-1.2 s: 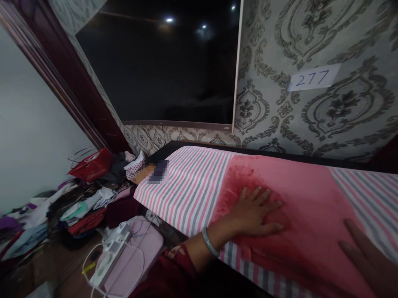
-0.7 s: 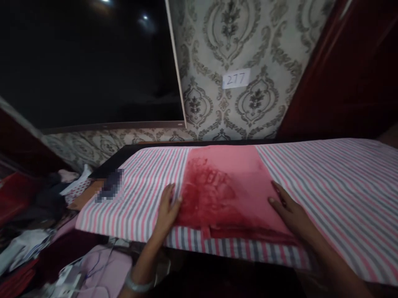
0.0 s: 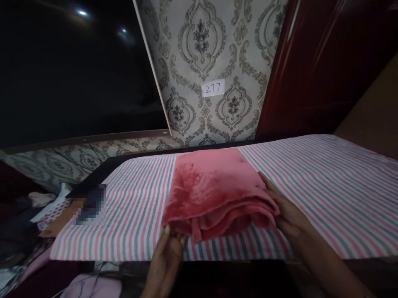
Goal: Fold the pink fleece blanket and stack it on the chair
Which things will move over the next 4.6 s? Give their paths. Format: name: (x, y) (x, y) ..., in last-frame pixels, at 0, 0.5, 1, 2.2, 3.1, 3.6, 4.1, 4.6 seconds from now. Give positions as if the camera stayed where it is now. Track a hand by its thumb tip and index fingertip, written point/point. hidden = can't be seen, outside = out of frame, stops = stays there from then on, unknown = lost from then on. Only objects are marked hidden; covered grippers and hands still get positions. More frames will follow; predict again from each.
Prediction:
pink fleece blanket: (216, 190) (218, 198) (218, 205) (218, 186) (217, 189) (207, 185) (382, 146) hidden
left hand: (171, 225)/(178, 218) (207, 219)/(227, 212) (213, 224)/(209, 215) (170, 178)/(171, 176) (178, 190)/(171, 177) unknown
right hand: (256, 187)/(255, 172) (260, 201)/(261, 184) (276, 212)/(264, 206) (277, 197)/(276, 186) (258, 188)/(262, 177) (273, 181)/(269, 159) unknown

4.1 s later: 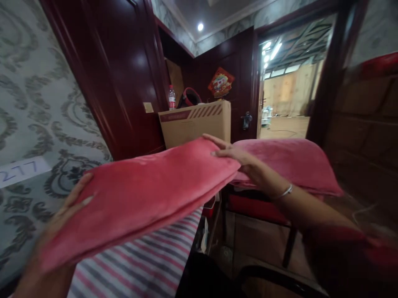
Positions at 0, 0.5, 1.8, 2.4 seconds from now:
pink fleece blanket: (149, 195) (255, 120) (279, 140) (282, 141)
left hand: (101, 184)/(98, 173) (202, 118)/(199, 105) (231, 133)/(232, 135) (231, 134)/(232, 138)
right hand: (211, 156)/(201, 138) (313, 99)/(305, 84) (328, 135)/(325, 129) (330, 135)/(321, 132)

